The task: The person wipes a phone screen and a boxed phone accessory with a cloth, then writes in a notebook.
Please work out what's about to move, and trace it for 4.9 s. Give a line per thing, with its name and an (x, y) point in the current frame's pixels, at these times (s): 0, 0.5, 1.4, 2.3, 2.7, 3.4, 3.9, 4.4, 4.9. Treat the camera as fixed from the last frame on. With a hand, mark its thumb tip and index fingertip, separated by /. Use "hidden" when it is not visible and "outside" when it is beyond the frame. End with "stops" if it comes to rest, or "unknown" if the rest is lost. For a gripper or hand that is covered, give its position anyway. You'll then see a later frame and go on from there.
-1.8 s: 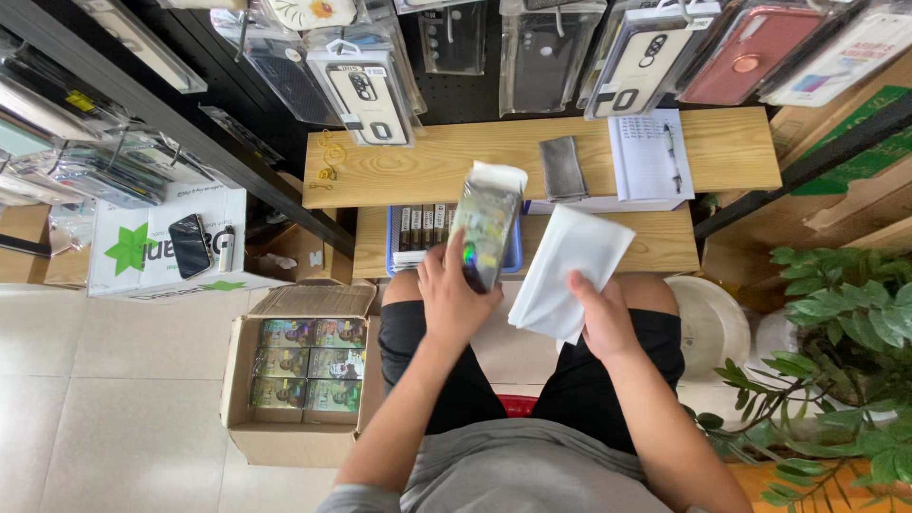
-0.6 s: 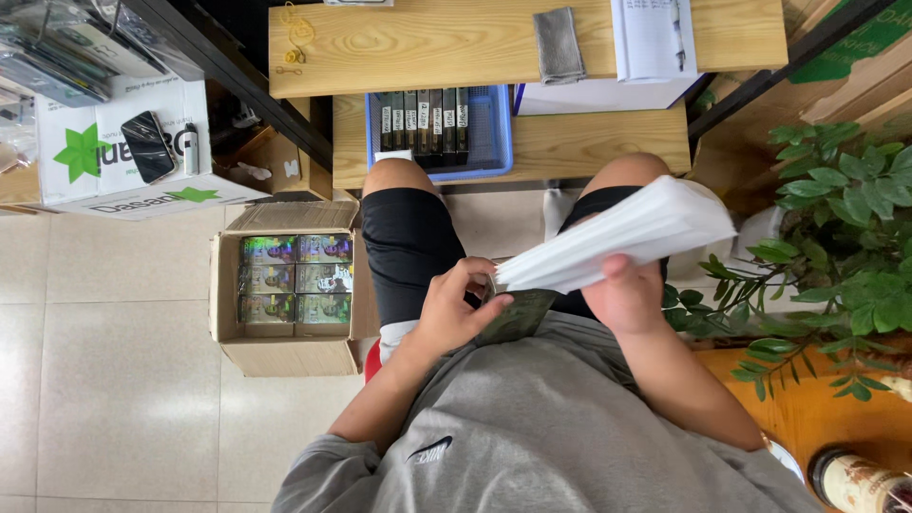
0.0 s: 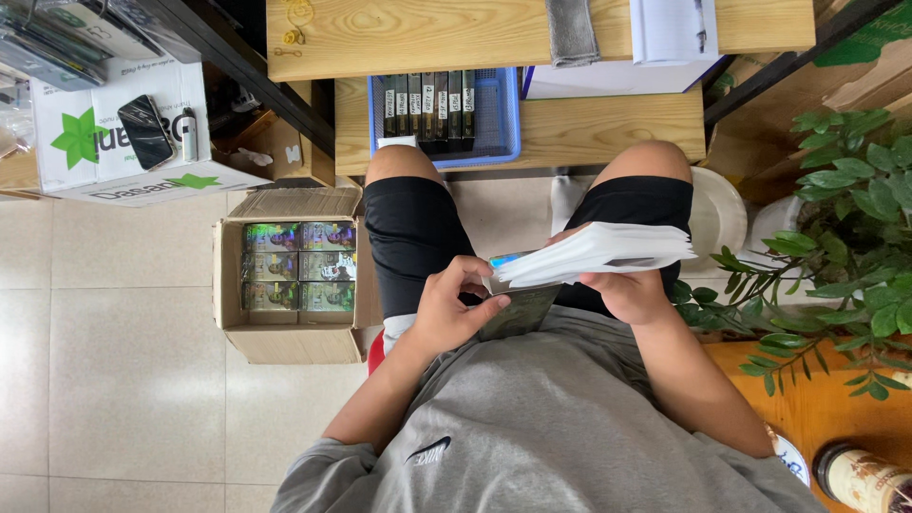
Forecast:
holographic screen protector box: (516, 309) (517, 309) (515, 314) (517, 299) (516, 302) (515, 295) (499, 264) (513, 227) (486, 230)
stack of white sleeves: (596, 254) (582, 262) (541, 258) hidden hidden hidden hidden hidden hidden
left hand: (506, 299)/(485, 272) (505, 292)/(496, 262) (506, 304)/(498, 272) (508, 289)/(500, 280) (504, 275)/(509, 268) (509, 286)/(510, 265) (477, 239)/(477, 222) (499, 217)/(504, 199) (469, 215)/(480, 210)
right hand: (565, 272)/(561, 258) (559, 278)/(542, 251) (529, 283)/(541, 255) (539, 278)/(551, 263) (545, 276)/(541, 262) (535, 278)/(531, 263) (504, 301)/(500, 266) (516, 253)/(511, 244) (581, 45)/(594, 70)

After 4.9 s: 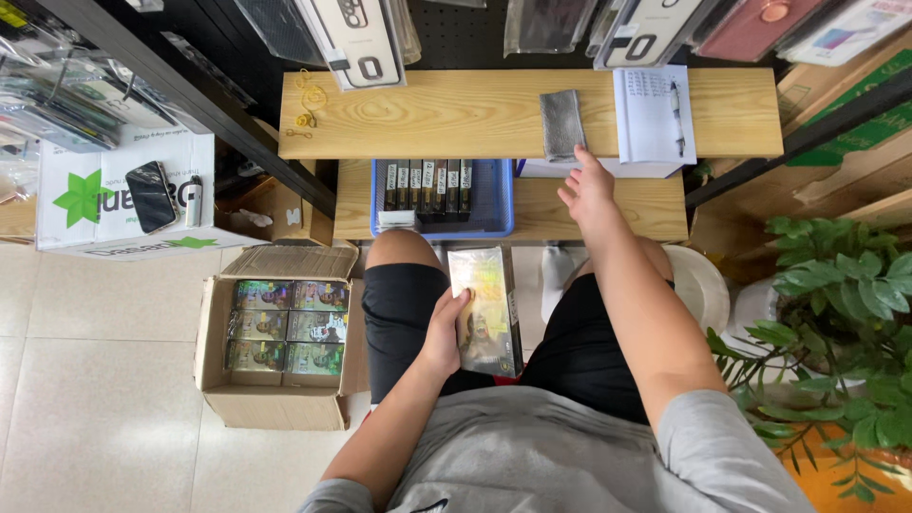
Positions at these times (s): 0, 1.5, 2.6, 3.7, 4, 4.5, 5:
holographic screen protector box: (482, 311) (460, 343) (479, 392) (451, 315) (454, 314) (486, 382) (511, 363)
grey cloth: (563, 125) (459, 391) (466, 337) (461, 394) (460, 400) (506, 352) (541, 335)
left hand: (466, 296)/(476, 289) (423, 297)/(472, 315) (450, 316)/(493, 338) (400, 279)/(462, 279) (397, 285)/(456, 281) (478, 356)/(494, 307) (511, 423)/(499, 327)
right hand: (573, 143)/(585, 161) (456, 405)/(464, 359) (469, 370)/(464, 316) (463, 410)/(455, 383) (448, 461)/(453, 393) (500, 363)/(511, 290) (532, 301)/(531, 286)

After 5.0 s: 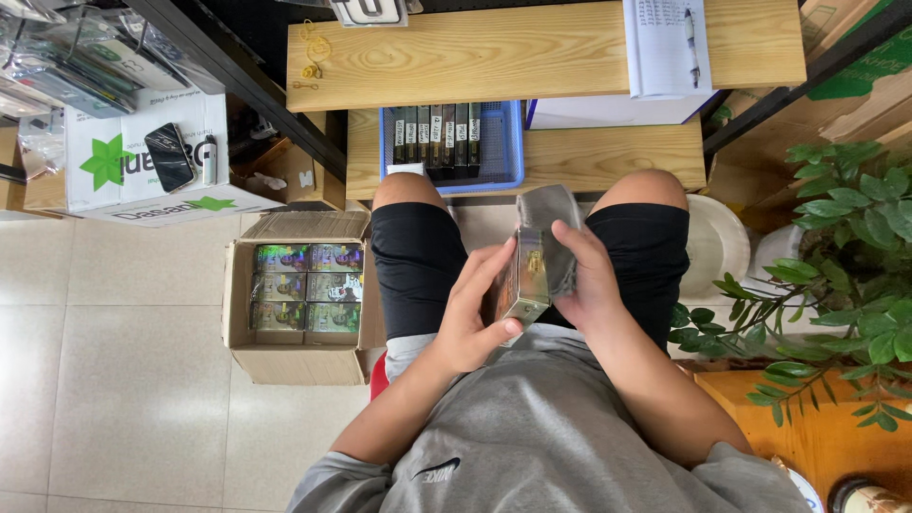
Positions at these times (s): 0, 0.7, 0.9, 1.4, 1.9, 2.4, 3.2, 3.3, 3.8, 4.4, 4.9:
holographic screen protector box: (522, 278) (481, 269) (484, 258) (501, 315) (502, 317) (468, 258) (439, 251) (439, 249) (436, 252) (440, 247) (441, 246)
grey cloth: (550, 235) (515, 288) (564, 297) (549, 283) (494, 259) (475, 309) (545, 268) (561, 241) (572, 115) (565, 55) (565, 55)
left hand: (522, 327)/(509, 240) (516, 305)/(479, 238) (508, 291)/(453, 215) (495, 295)/(486, 265) (467, 270)/(507, 269) (416, 228)/(482, 225) (397, 224)/(442, 209) (396, 222)/(442, 206) (394, 227)/(445, 216) (399, 222)/(451, 211) (403, 226)/(450, 210)
right hand: (542, 220)/(542, 207) (531, 311)/(508, 279) (560, 295)/(542, 269) (555, 276)/(552, 257) (501, 285)/(492, 259) (470, 339)/(450, 319) (562, 256)/(556, 239) (566, 233)/(569, 210) (571, 123)/(593, 90) (557, 120)/(560, 121) (476, 237)/(467, 230)

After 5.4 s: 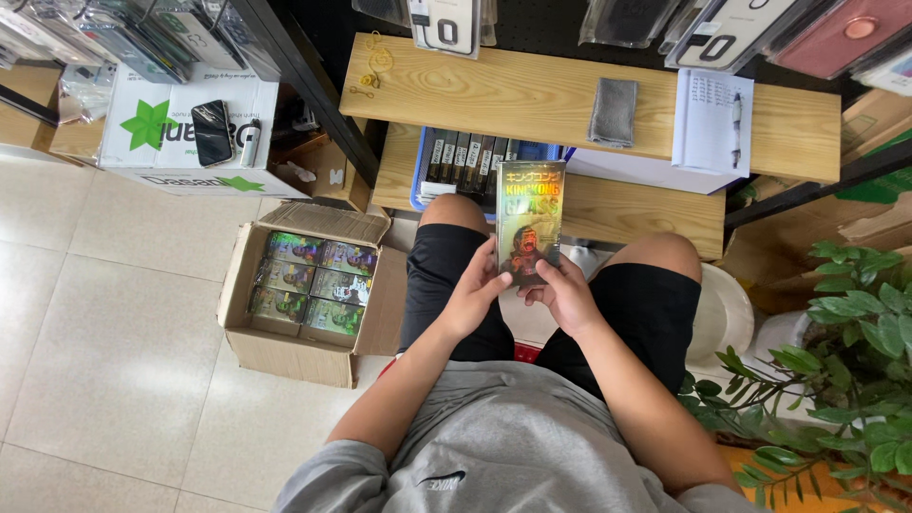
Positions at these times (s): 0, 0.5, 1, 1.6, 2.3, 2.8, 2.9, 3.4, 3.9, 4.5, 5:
holographic screen protector box: (529, 224) (483, 246) (451, 221) (496, 104) (513, 101) stops
lined notebook: (712, 123) (712, 123) (712, 123) (706, 109) (709, 127) (556, 278) (550, 281) (542, 288) (538, 299) (567, 308) (575, 324)
ballpoint pen: (737, 130) (737, 130) (737, 130) (729, 103) (734, 132) (538, 296) (532, 318) (575, 325) (576, 300) (576, 315) (623, 358)
left hand: (511, 277)/(502, 235) (478, 255)/(478, 229) (435, 226)/(426, 201) (485, 113)/(469, 100) (519, 160)/(525, 142) (491, 247)/(596, 244) (538, 254)/(607, 244) (471, 273)/(570, 243) (485, 289)/(585, 271) (486, 292)/(559, 314) (503, 324)/(573, 306)
right hand: (538, 261)/(532, 262) (522, 282)/(508, 278) (687, 167)/(730, 122) (665, 170)/(689, 106) (736, 170)/(734, 153) (544, 341)/(543, 335) (542, 355)/(542, 354) (600, 359)/(586, 362) (578, 351)/(578, 338) (566, 328)/(553, 291) (558, 330)/(570, 329)

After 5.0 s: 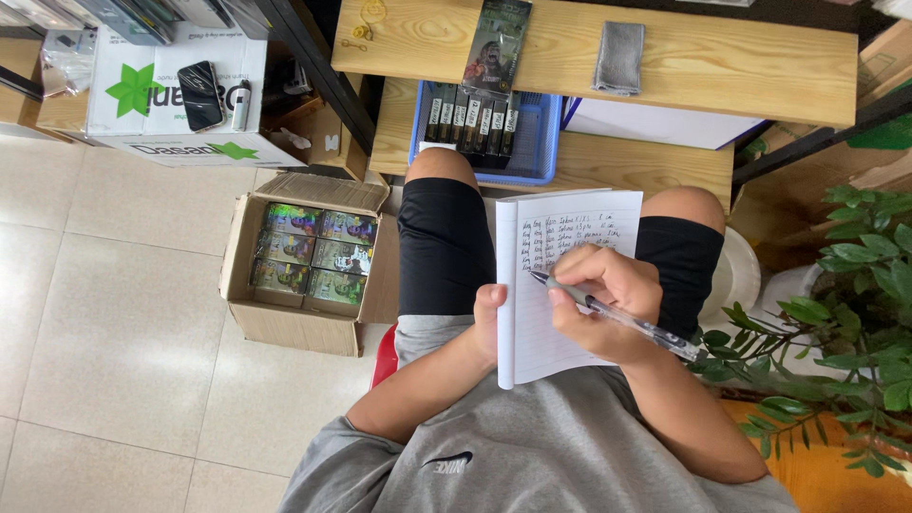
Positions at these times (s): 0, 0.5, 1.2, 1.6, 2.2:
ballpoint pen: (616, 315) (613, 336) (611, 337) (616, 340) (618, 339)
right hand: (547, 288)/(560, 286) (547, 298)/(553, 313) (548, 294)/(559, 315) (552, 295)/(565, 314) (553, 294)/(567, 313)

